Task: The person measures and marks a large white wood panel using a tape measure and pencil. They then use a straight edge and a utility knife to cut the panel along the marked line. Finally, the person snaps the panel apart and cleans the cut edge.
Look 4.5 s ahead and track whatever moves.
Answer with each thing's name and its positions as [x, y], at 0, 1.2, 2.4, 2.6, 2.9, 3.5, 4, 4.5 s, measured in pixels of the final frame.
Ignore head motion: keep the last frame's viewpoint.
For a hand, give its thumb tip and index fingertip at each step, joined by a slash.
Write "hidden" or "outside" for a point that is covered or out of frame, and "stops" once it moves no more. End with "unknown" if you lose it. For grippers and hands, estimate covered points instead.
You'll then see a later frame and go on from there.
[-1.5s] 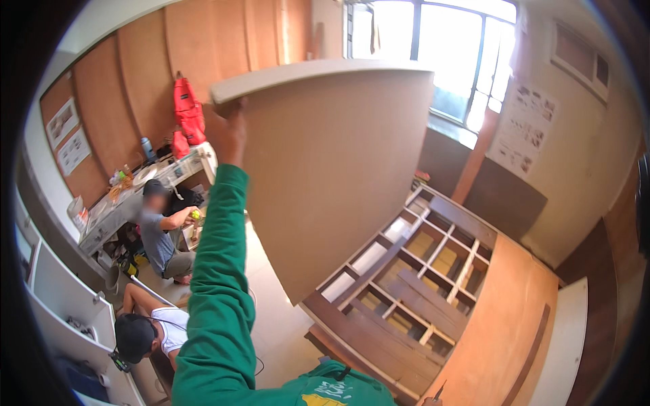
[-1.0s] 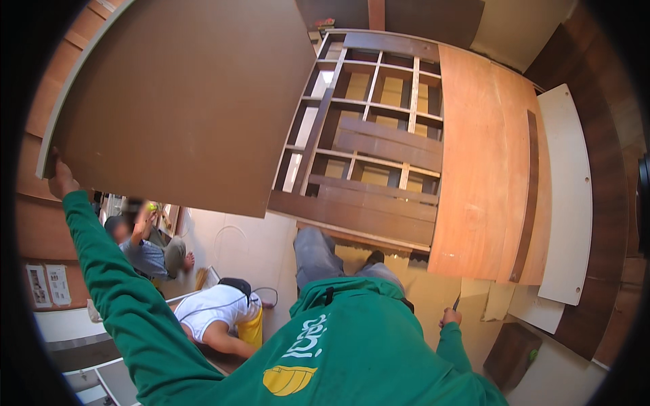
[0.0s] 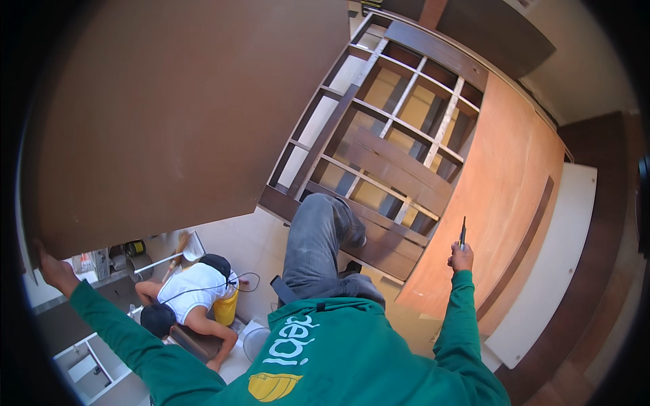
large white wood panel: [178, 122] outside outside outside hidden outside outside outside
left hand: [36, 237]/[41, 238] [82, 277]/[83, 285] unknown

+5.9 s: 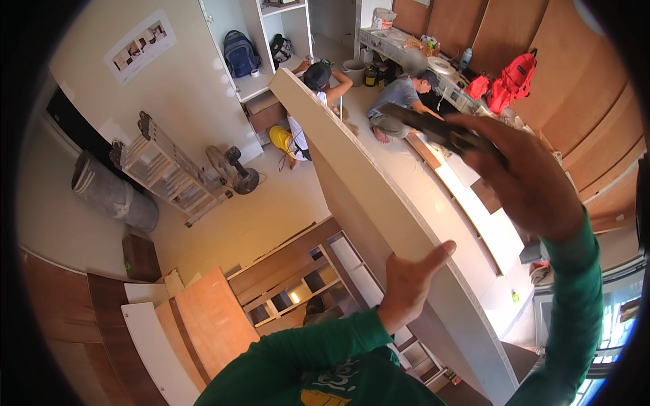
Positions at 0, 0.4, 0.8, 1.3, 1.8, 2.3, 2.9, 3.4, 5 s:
large white wood panel: [391, 239] [366, 224] [356, 223] [362, 229] [364, 235] [370, 237] [378, 240] stops
black utility knife: [445, 132] [307, 54] [282, 70] [279, 71] [283, 72] [295, 79] [342, 114] [368, 134] [435, 116]
left hand: [448, 243]/[443, 254] [441, 264]/[433, 267] [428, 280]/[427, 276] [431, 283]/[424, 277] [433, 272]/[428, 279] [431, 271]/[422, 281] [432, 261]/[425, 270] [432, 256]/[425, 270] [354, 216]/[372, 207]
right hand: [480, 162]/[466, 133] [318, 61]/[317, 52] [297, 69]/[295, 63] [293, 74]/[293, 64] [291, 80]/[298, 70] [309, 85]/[306, 75] [362, 121]/[356, 104] [395, 143]/[385, 124] [449, 131]/[440, 101]

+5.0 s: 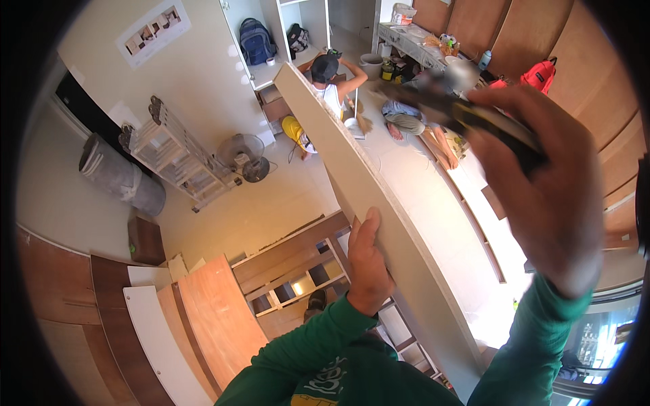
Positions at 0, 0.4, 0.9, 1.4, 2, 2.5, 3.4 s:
large white wood panel: [391, 239] [387, 232] [391, 227] [391, 227] [381, 226] [384, 225] [402, 241]
black utility knife: [462, 117] [337, 69] [338, 76] [332, 70] [311, 59] [307, 65] [381, 115]
left hand: [366, 211]/[385, 203] [360, 210]/[386, 201] [352, 205]/[385, 197] [353, 204]/[387, 196] [347, 212]/[384, 207] [348, 209]/[386, 208] [357, 193]/[372, 180]
right hand: [475, 134]/[468, 102] [347, 79]/[350, 67] [345, 82]/[348, 71] [341, 79]/[342, 67] [317, 66]/[323, 56] [312, 71]/[316, 62] [396, 125]/[396, 107]

